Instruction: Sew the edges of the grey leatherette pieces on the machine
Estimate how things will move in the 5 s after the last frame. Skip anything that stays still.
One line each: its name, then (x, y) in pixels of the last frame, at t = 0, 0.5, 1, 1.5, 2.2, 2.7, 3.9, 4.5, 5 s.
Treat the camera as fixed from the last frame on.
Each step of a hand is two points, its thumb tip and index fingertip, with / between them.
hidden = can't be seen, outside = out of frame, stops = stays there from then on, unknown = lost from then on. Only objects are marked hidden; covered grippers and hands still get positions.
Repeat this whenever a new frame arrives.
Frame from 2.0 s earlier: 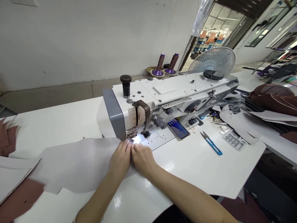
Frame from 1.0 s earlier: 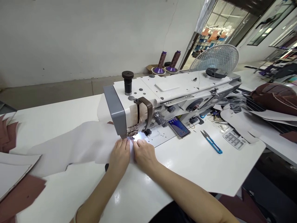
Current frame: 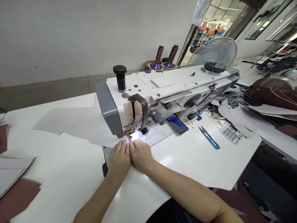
long grey leatherette piece: (79, 124) (77, 122) (74, 123) (65, 134) (64, 145) (66, 146) (64, 141) (94, 170) (142, 205)
left hand: (127, 149)/(130, 143) (126, 147)/(128, 141) (122, 144)/(126, 137) (124, 143)/(123, 139) (123, 142)/(125, 140) (121, 144)/(127, 142) (104, 142)/(110, 136) unknown
right hand: (132, 147)/(131, 149) (133, 148)/(131, 147) (134, 146)/(131, 147) (134, 146)/(132, 147) (130, 140)/(129, 144) (132, 143)/(131, 145) (135, 146)/(132, 147) (132, 141)/(133, 146) (135, 147)/(132, 147)

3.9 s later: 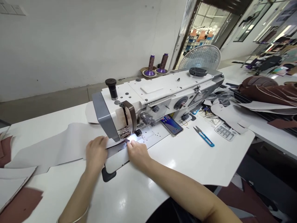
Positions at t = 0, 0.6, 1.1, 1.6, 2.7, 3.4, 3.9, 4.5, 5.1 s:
long grey leatherette piece: (65, 147) (94, 175) (140, 206) (131, 198) (129, 189) (129, 191) (131, 190) (128, 184) (126, 177)
right hand: (133, 150)/(130, 150) (129, 145)/(130, 149) (132, 150)/(130, 151) (131, 151)/(129, 153) stops

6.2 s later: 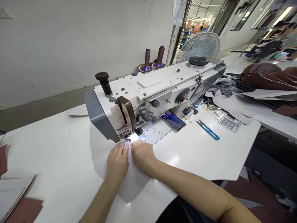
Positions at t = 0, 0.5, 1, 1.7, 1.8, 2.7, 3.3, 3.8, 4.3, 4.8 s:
long grey leatherette piece: (111, 152) (105, 152) (104, 152) (101, 143) (101, 143) (98, 137) (98, 133) (97, 130) (97, 128) (93, 126)
left hand: (124, 151)/(129, 145) (125, 152)/(131, 146) (124, 151)/(130, 145) (123, 150)/(129, 143) (123, 149)/(129, 144) (125, 151)/(129, 147) (125, 151)/(127, 146) (120, 150)/(124, 143) stops
right hand: (135, 147)/(135, 151) (135, 150)/(133, 152) (134, 150)/(133, 152) (134, 148)/(132, 151) (135, 149)/(132, 152) (133, 149)/(131, 152) (132, 149)/(131, 151) (132, 149)/(131, 153) (129, 152)/(130, 155) (125, 154)/(127, 157)

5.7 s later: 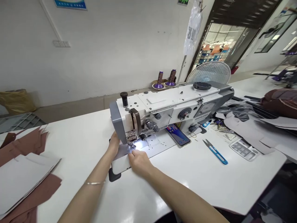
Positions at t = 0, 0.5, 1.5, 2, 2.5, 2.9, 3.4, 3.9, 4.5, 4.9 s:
long grey leatherette piece: (113, 133) (111, 130) (113, 124) stops
stack of long brown-and-grey leatherette pieces: (37, 198) (37, 198) outside outside outside (28, 212) (33, 205) (39, 159) stops
long grey leatherette piece: hidden hidden hidden hidden hidden hidden outside outside (78, 181) (70, 186)
left hand: (123, 132)/(124, 131) (120, 134)/(121, 135) outside unknown
right hand: (132, 157)/(132, 160) (132, 157)/(132, 161) (130, 158)/(129, 161) (129, 158)/(130, 160) (130, 158)/(129, 160) (129, 159)/(129, 160) (130, 158)/(130, 159) (129, 159)/(128, 159) (135, 161)/(136, 162) (140, 158)/(138, 159)

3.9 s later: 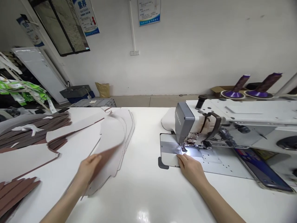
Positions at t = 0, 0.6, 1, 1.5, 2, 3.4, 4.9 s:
long grey leatherette piece: (107, 149) (141, 150) (136, 151) (141, 150) (140, 149) (140, 150) (141, 141)
left hand: (103, 155)/(104, 157) (174, 163)/(183, 159) (178, 156)/(184, 154) (177, 156)/(190, 155) (178, 157)/(189, 155) (182, 155)/(187, 153) (180, 152)/(183, 149)
right hand: (181, 157)/(178, 157) (187, 163)/(187, 164) (192, 163)/(189, 163) (192, 164)/(189, 164) (192, 164)/(188, 163) (189, 162)/(185, 157) (188, 157)/(186, 158)

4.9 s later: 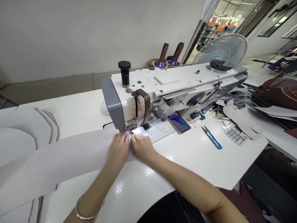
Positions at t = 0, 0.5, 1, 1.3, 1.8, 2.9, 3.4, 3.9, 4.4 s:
long grey leatherette piece: (65, 161) (73, 133) (72, 128) (74, 124) (71, 123) hidden hidden (82, 125) (70, 128)

